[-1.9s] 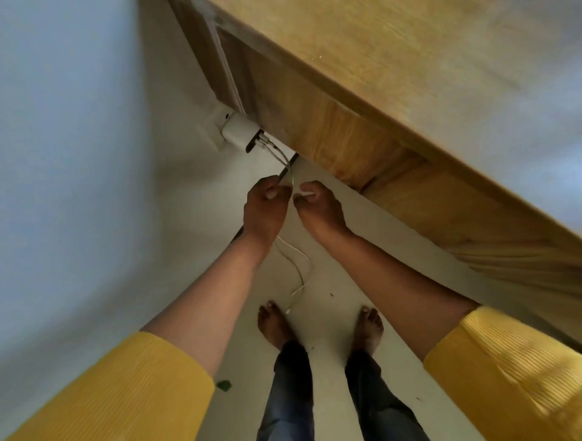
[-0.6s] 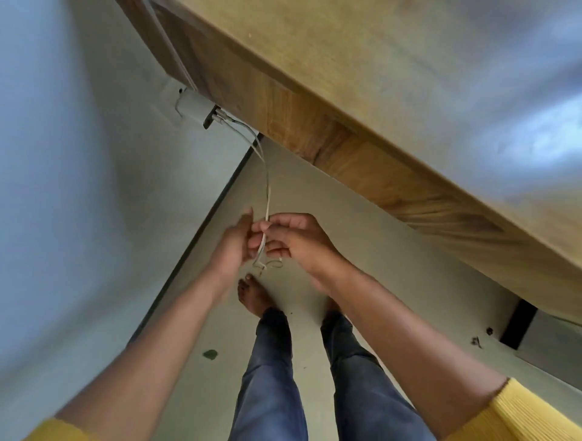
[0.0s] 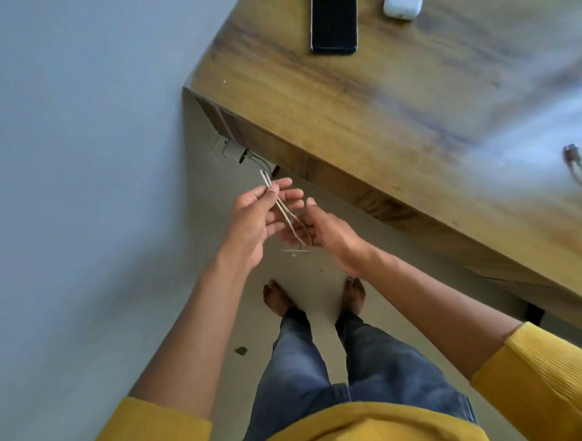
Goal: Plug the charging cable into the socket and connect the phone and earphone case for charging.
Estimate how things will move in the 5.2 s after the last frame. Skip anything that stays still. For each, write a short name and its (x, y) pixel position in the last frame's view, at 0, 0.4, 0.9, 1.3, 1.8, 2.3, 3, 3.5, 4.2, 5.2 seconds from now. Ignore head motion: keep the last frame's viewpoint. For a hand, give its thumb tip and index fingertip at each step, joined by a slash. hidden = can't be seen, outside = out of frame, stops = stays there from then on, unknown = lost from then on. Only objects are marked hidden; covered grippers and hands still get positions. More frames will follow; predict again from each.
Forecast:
white charging cable: (281, 206) (299, 208) (305, 176) (297, 135) (342, 64) (377, 23) (439, 92) (434, 107) (432, 114) (436, 110)
beige charging cable: (286, 207) (308, 200) (311, 184) (284, 132) (342, 35) outside (480, 64) (456, 74) (394, 80) (392, 82)
left hand: (275, 188)/(289, 185) (239, 152)/(283, 166) (301, 144)/(327, 139) (233, 61)/(255, 43) (302, 37)/(306, 31) (372, 29)/(388, 47) (424, 62)/(411, 83) (398, 11)/(402, 17) outside (385, 10)/(433, 0)
right hand: (307, 200)/(284, 226) (301, 206)/(289, 215) (305, 116)/(290, 157) (315, 169)/(305, 175) (343, 76)/(327, 76) outside (458, 22)/(444, 26) (443, 43)/(432, 53) (457, 22)/(451, 31) (451, 4)/(454, 11)

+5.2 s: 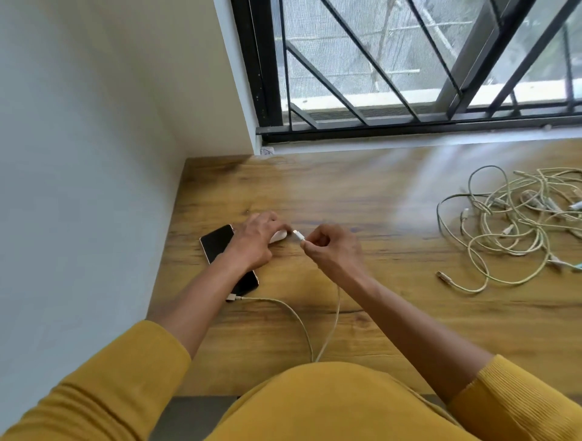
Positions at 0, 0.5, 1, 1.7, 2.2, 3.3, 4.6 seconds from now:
white earphone case: (277, 236) (274, 236) (268, 251) (270, 253) (273, 254) (278, 234) (276, 229)
white charging cable: (337, 314) (322, 303) (318, 324) (325, 331) (323, 334) (319, 315) (311, 397)
beige charging cable: (296, 315) (296, 315) (296, 315) (296, 315) (296, 315) (296, 315) (232, 304)
left hand: (264, 246)/(291, 226) (282, 256)/(276, 216) (278, 269)/(271, 227) (282, 270)/(273, 228) (283, 271)/(274, 229) (276, 247)/(283, 216) (215, 267)/(217, 237)
right hand: (303, 242)/(307, 246) (298, 236)/(297, 234) (287, 251)/(284, 248) (291, 251)/(289, 249) (290, 252)/(291, 251) (309, 256)/(297, 241) (239, 300)/(238, 294)

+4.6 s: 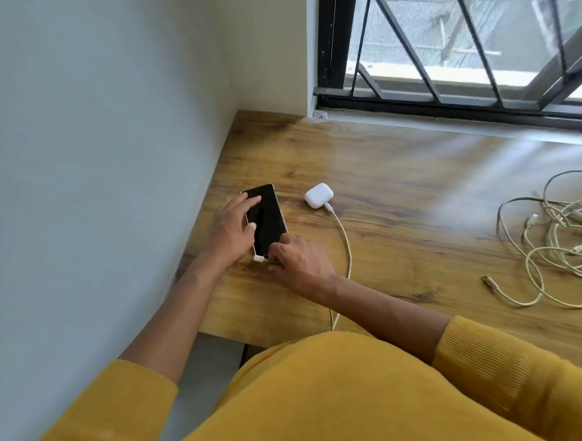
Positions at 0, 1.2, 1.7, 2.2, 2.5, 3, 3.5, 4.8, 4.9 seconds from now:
black smartphone: (266, 221) (276, 235) (261, 235) (258, 242) (259, 239) (258, 236) (254, 220) (274, 193) (275, 194)
beige charging cable: (265, 261) (353, 317) (339, 322) (332, 326) (327, 320) (327, 320) (325, 314) (293, 290) (293, 290)
left hand: (252, 223)/(258, 195) (297, 224)/(240, 208) (275, 207)/(264, 214) (271, 208)/(262, 221) (274, 207)/(267, 220) (278, 207)/(268, 217) (278, 199)/(253, 211) (295, 204)/(261, 199) (295, 204)/(261, 198)
right hand: (271, 260)/(270, 253) (313, 250)/(315, 246) (301, 249)/(298, 247) (293, 252)/(295, 259) (296, 252)/(300, 263) (298, 253)/(301, 263) (294, 246)/(298, 254) (309, 243)/(307, 246) (308, 244)/(306, 247)

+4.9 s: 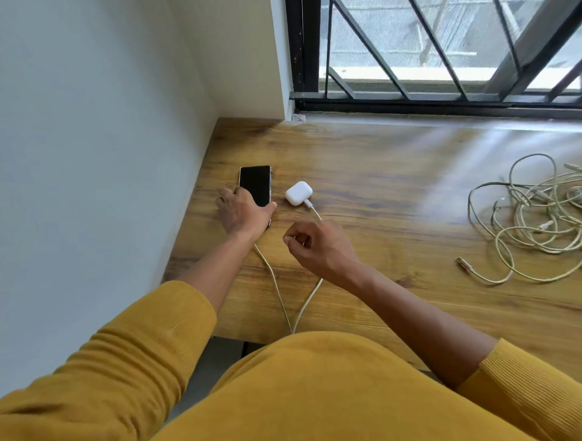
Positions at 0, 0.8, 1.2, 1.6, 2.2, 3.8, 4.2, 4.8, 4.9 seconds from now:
left hand: (276, 203)/(244, 199) (246, 294)/(236, 276) (218, 374)/(215, 356) (196, 430)/(200, 410) (213, 372)/(219, 366) (216, 345)/(217, 334) (214, 346)/(215, 334) (209, 351)/(213, 337) (207, 351)/(212, 337)
right hand: (287, 237)/(285, 241) (276, 286)/(275, 287) (244, 343)/(244, 345) (213, 407)/(212, 403) (233, 362)/(233, 348) unknown

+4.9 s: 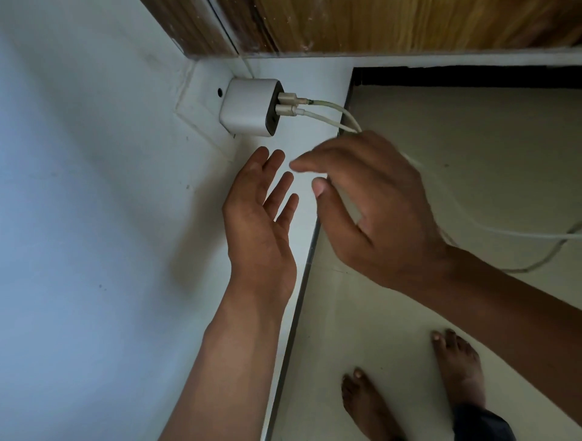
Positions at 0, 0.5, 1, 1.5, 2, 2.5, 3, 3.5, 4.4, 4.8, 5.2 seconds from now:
left hand: (255, 174)/(267, 151) (264, 178)/(273, 161) (265, 186)/(278, 170) (271, 196)/(286, 181) (252, 190)/(269, 174) (251, 187)/(269, 171) (201, 180)/(250, 143) unknown
right hand: (326, 176)/(311, 153) (299, 177)/(285, 117) (302, 171)/(286, 108) (307, 159)/(284, 94) (300, 150)/(283, 103) (298, 179)/(283, 104) (304, 163)/(295, 202) unknown

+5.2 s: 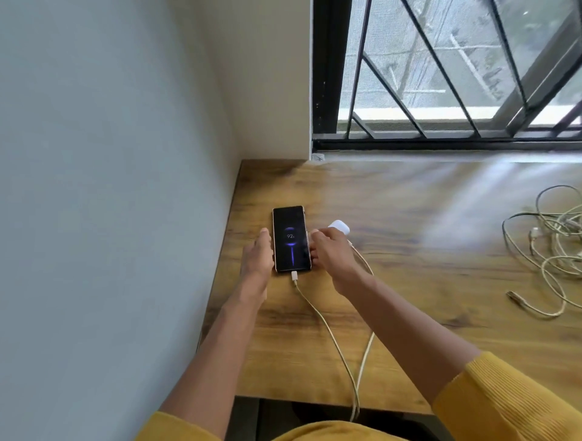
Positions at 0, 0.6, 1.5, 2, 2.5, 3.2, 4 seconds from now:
black smartphone: (291, 239) (288, 240) (300, 203) (308, 186) (317, 174) (311, 175) (284, 235)
left hand: (264, 233)/(277, 246) (273, 231)/(281, 241) (272, 208)/(274, 196) (271, 196)/(276, 179) (274, 182)/(278, 163) (269, 182)/(277, 161) (264, 238)/(264, 230)
right hand: (313, 236)/(307, 243) (310, 249)/(302, 248) (322, 211)/(313, 203) (341, 195)/(332, 185) (356, 186)/(347, 176) (345, 188)/(337, 175) (305, 238)/(294, 234)

